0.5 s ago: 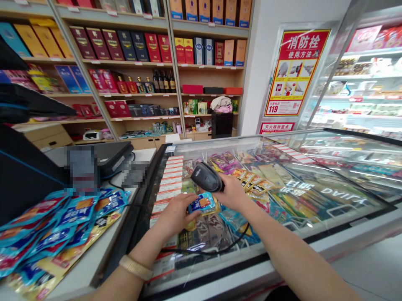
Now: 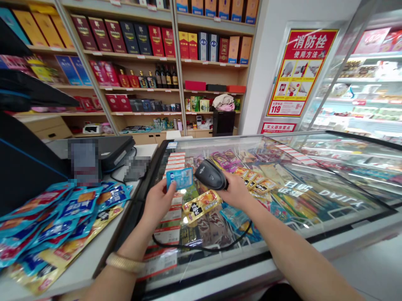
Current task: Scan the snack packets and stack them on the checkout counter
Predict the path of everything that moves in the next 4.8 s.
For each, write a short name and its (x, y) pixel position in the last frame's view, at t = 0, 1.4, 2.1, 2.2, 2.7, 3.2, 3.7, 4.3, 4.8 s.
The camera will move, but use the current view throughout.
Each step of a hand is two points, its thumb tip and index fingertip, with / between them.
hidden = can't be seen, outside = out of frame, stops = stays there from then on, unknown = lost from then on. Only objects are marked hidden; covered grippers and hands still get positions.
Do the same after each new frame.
black barcode scanner: (210, 176) (206, 185) (210, 183) (210, 184) (211, 184) (212, 174) (212, 171) (211, 174) (206, 181)
blue snack packet: (179, 178) (173, 178) (30, 204) (19, 211) (30, 207) (25, 203) hidden hidden hidden
gold snack packet: (201, 206) (201, 206) (201, 206) (201, 206) (201, 206) (201, 206) (206, 197) (171, 176) (171, 175)
left hand: (176, 183)/(177, 186) (169, 180)/(170, 183) (34, 216)/(42, 202) (0, 218)/(12, 207) outside/(21, 209) (145, 189)/(146, 180) (194, 208)/(200, 203) (172, 180)/(170, 178) (171, 181)/(169, 178)
right hand: (214, 188)/(215, 183) (212, 197)/(212, 192) (216, 195)/(213, 190) (216, 195)/(212, 188) (217, 194)/(213, 189) (212, 187)/(214, 179) (214, 186)/(213, 174) (213, 188)/(212, 180) (212, 196)/(209, 189)

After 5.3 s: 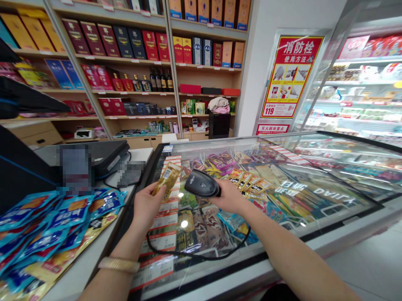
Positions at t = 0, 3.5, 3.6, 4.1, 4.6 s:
black barcode scanner: (202, 185) (208, 164) (211, 164) (207, 174) (206, 177)
gold snack packet: hidden hidden hidden (175, 195) (171, 188)
right hand: (208, 199)/(204, 192) (212, 182)/(209, 178) (215, 180)/(210, 174) (211, 188)/(210, 181) (211, 191)/(210, 186)

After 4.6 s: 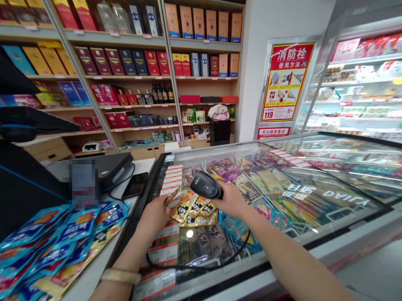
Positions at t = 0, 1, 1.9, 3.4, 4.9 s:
gold snack packet: (173, 197) (172, 187) (174, 188) (23, 234) hidden
gold snack packet: (183, 205) (183, 205) (183, 205) (183, 205) (175, 187)
left hand: (165, 207)/(170, 199) (173, 194)/(172, 189) (173, 196)/(171, 191) (142, 207)/(141, 191) (178, 195)/(176, 196)
right hand: (212, 199)/(211, 194) (207, 196)/(204, 190) (206, 199)/(203, 192) (214, 193)/(211, 186) (210, 201)/(205, 194)

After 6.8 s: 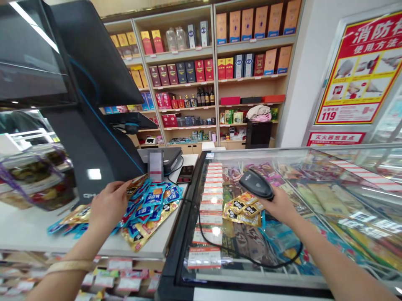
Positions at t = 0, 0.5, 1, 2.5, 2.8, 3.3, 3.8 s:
black barcode scanner: (256, 184) (256, 184) (257, 179) (249, 184) (248, 185) (248, 184) (251, 183)
gold snack packet: (238, 204) (238, 204) (238, 204) (221, 181) stops
left hand: (125, 189)/(130, 182) (137, 186)/(132, 179) (223, 192)/(217, 175) (221, 188)/(218, 187) (220, 188)/(217, 186) (220, 188)/(217, 187) (219, 186)/(217, 183)

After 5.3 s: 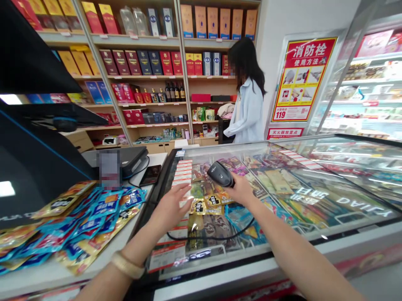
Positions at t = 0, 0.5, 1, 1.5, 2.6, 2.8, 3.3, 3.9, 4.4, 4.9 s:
gold snack packet: (214, 201) (216, 200) (194, 176) (190, 177) (191, 179) (189, 176) (90, 185) (78, 190) (76, 193) (76, 193)
left hand: (191, 199)/(192, 189) (211, 201)/(217, 194) (191, 184)/(193, 184) (190, 183)/(190, 182) (189, 184)/(191, 181) (187, 182)/(188, 180) (87, 185)/(94, 179) (77, 195)/(71, 188) (183, 207)/(186, 192) (196, 211)/(205, 204)
right hand: (224, 186)/(223, 179) (224, 184)/(224, 180) (225, 182)/(226, 177) (217, 191)/(219, 183) (215, 194)/(217, 184) (217, 192)/(219, 184) (223, 187)/(223, 180) (223, 188)/(223, 182) (224, 186)/(223, 178) (221, 186)/(221, 176)

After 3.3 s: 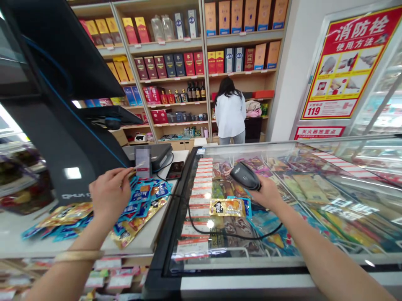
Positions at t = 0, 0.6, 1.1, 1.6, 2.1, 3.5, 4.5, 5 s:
black barcode scanner: (245, 176) (244, 177) (244, 174) (242, 174) (242, 175) (234, 183) (238, 179) (241, 180)
gold snack packet: (130, 175) (121, 178) (120, 181) (120, 181) (120, 181) (120, 181) hidden hidden
gold snack packet: (227, 207) (227, 207) (227, 207) (227, 200) (208, 176) (209, 176) (152, 182) (116, 185)
left hand: (128, 174)/(132, 170) (120, 182)/(116, 175) (206, 203)/(208, 188) (217, 208)/(226, 203) (208, 185)/(208, 185) (208, 186)/(209, 184) unknown
right hand: (246, 188)/(245, 180) (246, 188)/(246, 182) (246, 186)/(245, 178) (243, 186)/(244, 176) (243, 186)/(244, 180) (240, 195)/(237, 189) (243, 191)/(242, 182) (242, 191)/(242, 181)

